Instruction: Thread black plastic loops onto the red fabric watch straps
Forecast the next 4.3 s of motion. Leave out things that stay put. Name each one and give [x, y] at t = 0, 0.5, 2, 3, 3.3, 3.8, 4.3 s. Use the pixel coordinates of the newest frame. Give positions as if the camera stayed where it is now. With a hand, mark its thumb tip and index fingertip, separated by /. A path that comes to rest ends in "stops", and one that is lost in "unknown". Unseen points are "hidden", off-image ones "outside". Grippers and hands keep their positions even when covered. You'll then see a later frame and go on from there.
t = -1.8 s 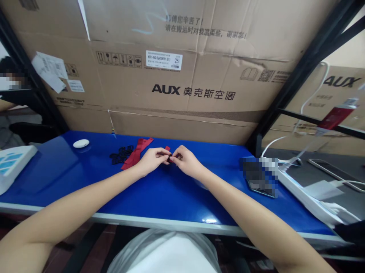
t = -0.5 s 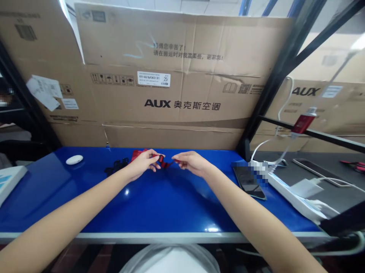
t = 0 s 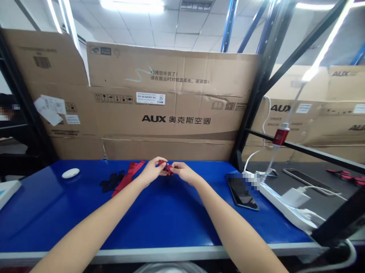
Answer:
left hand: [169, 162]/[167, 162] [170, 170]/[169, 170] [169, 172]/[166, 168] [168, 180]/[169, 179] [161, 175]/[163, 170] stops
right hand: [170, 168]/[173, 171] [170, 175]/[172, 179] [168, 177]/[165, 169] [174, 175]/[175, 168] stops

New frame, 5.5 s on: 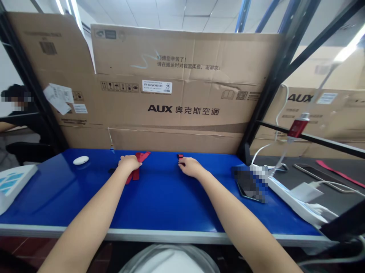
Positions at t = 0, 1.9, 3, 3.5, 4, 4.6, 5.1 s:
red fabric watch strap: [181, 159] [204, 160] stops
red fabric watch strap: hidden [180, 171] [167, 165] [177, 167] [179, 165] [177, 171] [182, 166]
right hand: [180, 166]/[178, 165] [168, 173]/[167, 171] [170, 167]/[169, 162] [173, 166]/[175, 166] [174, 160]/[177, 161] [174, 168]/[175, 168] [180, 164]/[180, 163]

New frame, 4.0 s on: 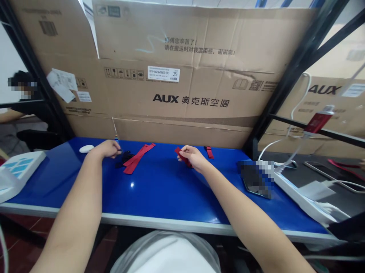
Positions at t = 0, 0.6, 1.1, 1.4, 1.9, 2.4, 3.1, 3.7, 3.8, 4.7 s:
red fabric watch strap: [184, 157] [181, 163] [186, 158] [184, 158] [181, 165] [182, 160] [179, 158] [175, 153] [174, 153] [178, 156]
black plastic loop: hidden [174, 154] [172, 157] [171, 159] [170, 161] [172, 154] [173, 157] [173, 155] [173, 155] [176, 156]
right hand: [179, 152]/[182, 153] [178, 160]/[179, 160] [184, 156]/[183, 155] [184, 155]/[184, 155] [180, 164]/[179, 163] [179, 157]/[181, 158] [178, 157]/[179, 158] [178, 154]/[177, 150] [177, 153]/[177, 152] [178, 152]/[181, 151]

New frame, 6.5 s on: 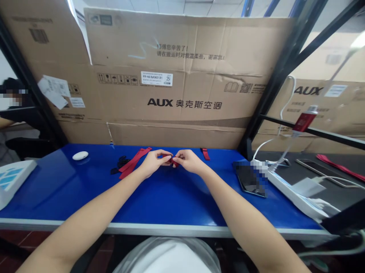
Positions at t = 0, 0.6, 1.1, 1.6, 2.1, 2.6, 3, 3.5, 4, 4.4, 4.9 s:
left hand: [172, 156]/[172, 154] [174, 162]/[175, 159] [174, 162]/[175, 154] [174, 162]/[173, 155] [174, 161]/[173, 154] [172, 159]/[170, 153] [174, 158]/[171, 154] [171, 157]/[169, 154] [172, 171]/[174, 168] [169, 163]/[171, 163] [167, 166]/[164, 156]
right hand: [174, 159]/[175, 162] [173, 163]/[177, 166] [175, 158]/[176, 159] [174, 159]/[176, 158] [175, 163]/[173, 153] [174, 161]/[176, 155] [173, 162]/[175, 156] [176, 162]/[178, 157] [181, 160]/[180, 155] [178, 161]/[177, 155] [171, 166]/[175, 155]

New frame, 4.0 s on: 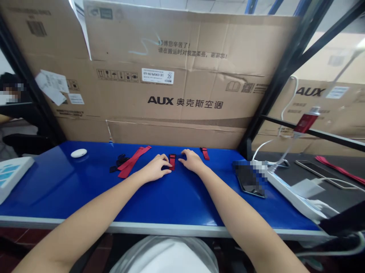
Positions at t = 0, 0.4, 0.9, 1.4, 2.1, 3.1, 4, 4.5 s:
red fabric watch strap: [172, 162] [168, 157] [168, 157] [168, 157] [168, 157] [191, 153] [198, 153] [199, 155]
left hand: [171, 171]/[173, 168] [169, 162]/[170, 162] [167, 165]/[163, 155] [167, 165]/[164, 156] [167, 165]/[163, 155] [139, 157]/[133, 152] [137, 155]/[138, 154] [137, 153]/[139, 153]
right hand: [180, 159]/[180, 154] [178, 161]/[177, 154] [170, 165]/[174, 154] unknown

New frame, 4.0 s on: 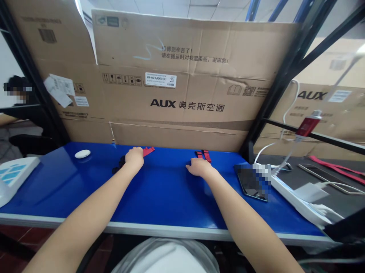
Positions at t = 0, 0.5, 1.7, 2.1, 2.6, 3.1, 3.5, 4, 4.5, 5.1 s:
red fabric watch strap: [140, 155] [141, 155] [178, 168] [181, 167] [181, 167] [169, 162] [168, 162] [187, 167] stops
left hand: [139, 157]/[140, 155] [139, 154]/[141, 154] [129, 164]/[126, 160] unknown
right hand: [187, 166]/[192, 163] [187, 166]/[191, 164] [169, 169]/[170, 166] [173, 168]/[170, 166] [170, 167]/[172, 167] [171, 161]/[172, 161] [169, 160]/[169, 156] [171, 162]/[173, 162] [171, 167]/[171, 167] [171, 163]/[172, 163]

